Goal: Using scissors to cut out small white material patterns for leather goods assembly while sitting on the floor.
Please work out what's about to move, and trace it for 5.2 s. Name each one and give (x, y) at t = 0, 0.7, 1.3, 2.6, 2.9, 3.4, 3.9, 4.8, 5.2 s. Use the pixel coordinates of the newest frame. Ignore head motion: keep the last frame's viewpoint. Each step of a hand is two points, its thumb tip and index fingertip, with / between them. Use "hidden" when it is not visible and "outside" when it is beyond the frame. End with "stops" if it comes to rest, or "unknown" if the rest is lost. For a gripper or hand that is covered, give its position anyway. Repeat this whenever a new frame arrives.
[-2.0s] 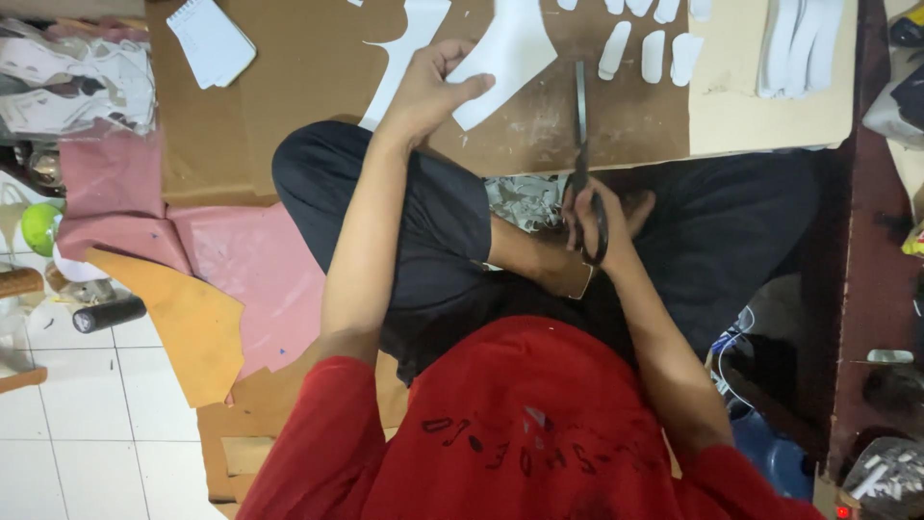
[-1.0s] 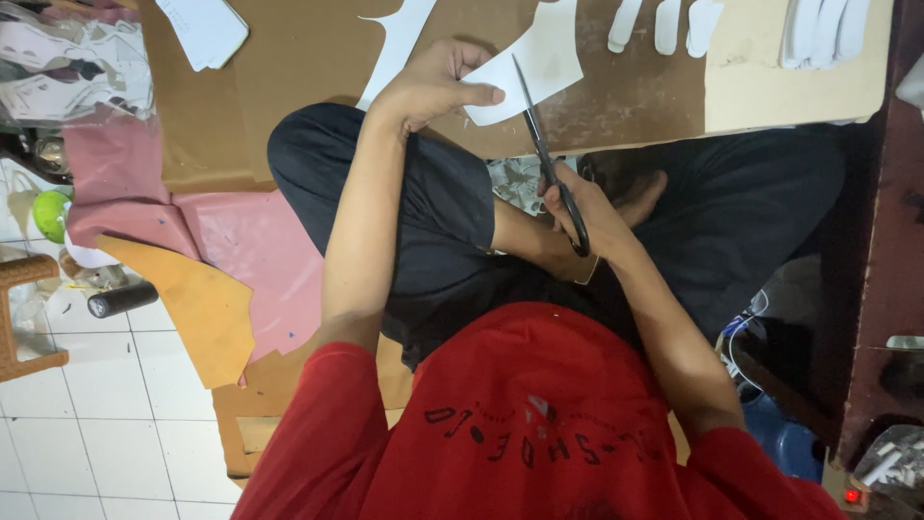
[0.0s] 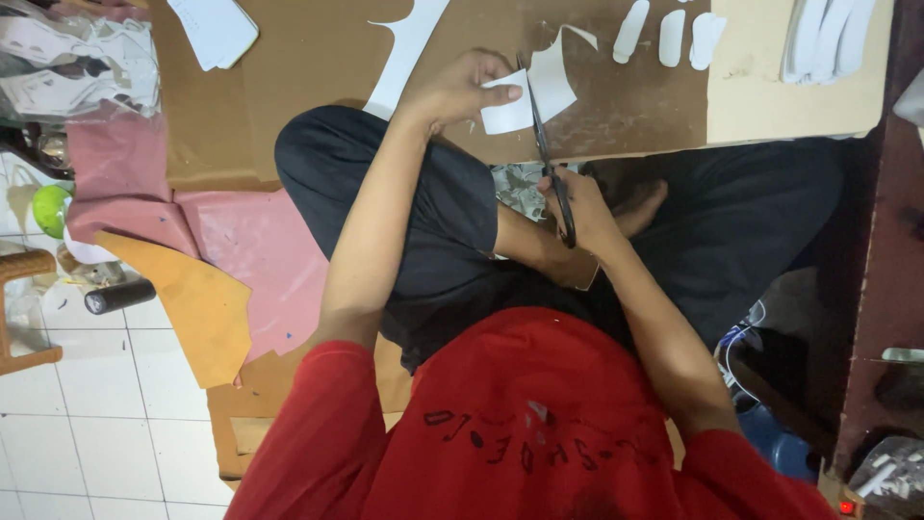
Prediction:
black-handled scissors: (547, 156) (620, 83) (527, 169) (533, 155) (530, 156) (531, 157) (537, 144) (543, 131) (546, 127)
small white rectangular piece: (507, 104) (528, 104) (492, 64) (503, 73) (501, 74) (502, 73) (510, 87) (520, 94) (519, 88)
left hand: (516, 95)/(507, 97) (533, 111)/(535, 89) (500, 83)/(496, 58) (514, 92)/(508, 60) (512, 92)/(506, 60) (514, 92)/(506, 61) (523, 107)/(518, 73) (530, 118)/(528, 80) (522, 110)/(519, 73)
right hand: (541, 183)/(541, 196) (558, 90)/(566, 109) (526, 187)/(526, 203) (532, 171)/(526, 199) (529, 172)/(525, 201) (526, 175)/(532, 206) (533, 161)/(529, 191) (546, 149)/(533, 180) (553, 143)/(539, 179)

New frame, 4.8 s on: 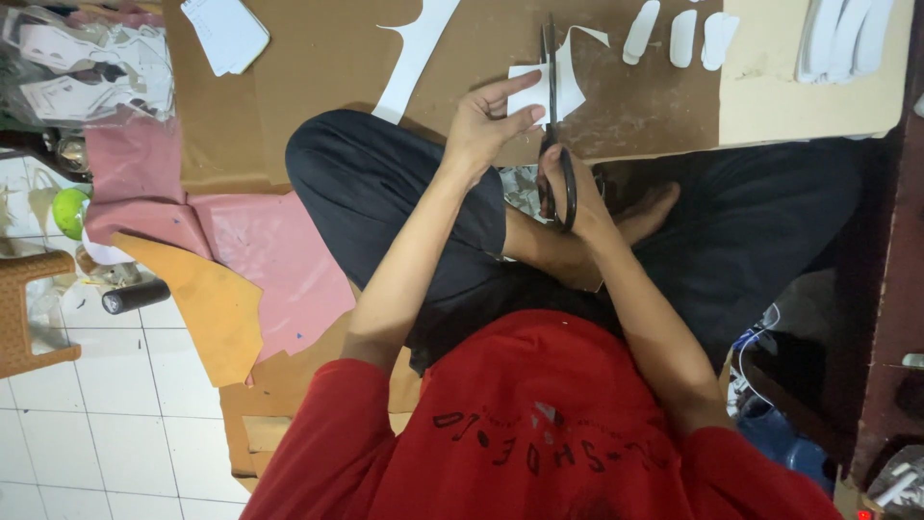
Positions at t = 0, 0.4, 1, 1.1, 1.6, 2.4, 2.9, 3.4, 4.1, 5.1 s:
small white rectangular piece: (530, 92) (528, 86) (516, 62) (516, 61) (508, 62) (507, 55) (513, 56) (517, 45) (527, 42) (536, 52)
left hand: (540, 117)/(538, 78) (531, 109)/(529, 72) (502, 84)/(498, 47) (502, 82)/(495, 44) (522, 82)/(514, 52) (521, 80)/(507, 41) (524, 85)/(514, 43) (515, 78)/(481, 55) (521, 79)/(511, 50) (522, 87)/(519, 53)
right hand: (555, 149)/(541, 179) (563, 143)/(547, 179) (564, 152)/(549, 184) (563, 152)/(547, 186) (539, 163)/(536, 188) (544, 160)/(540, 189) (550, 158)/(540, 188) (546, 164)/(541, 191) (539, 155)/(533, 184) (540, 163)/(540, 193)

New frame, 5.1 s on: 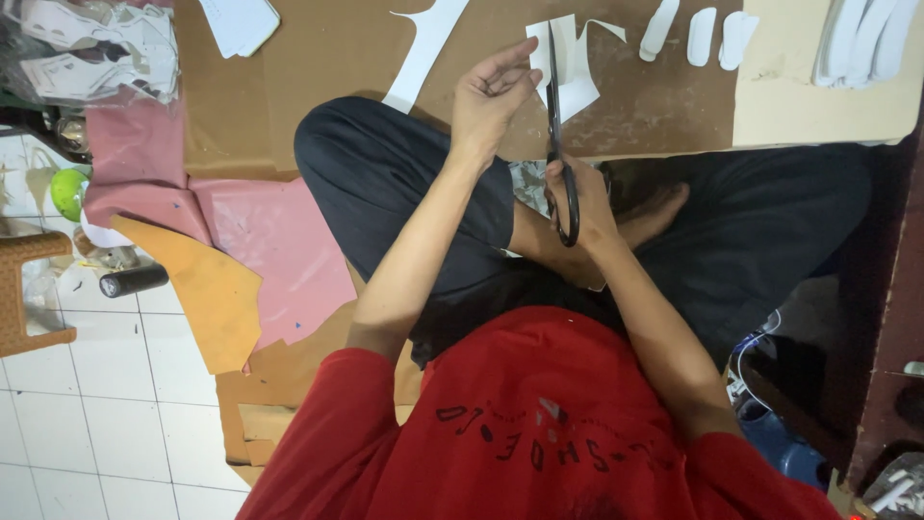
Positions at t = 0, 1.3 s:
small white rectangular piece: (550, 48) (547, 79)
left hand: (534, 83)/(533, 47) (544, 72)/(545, 80)

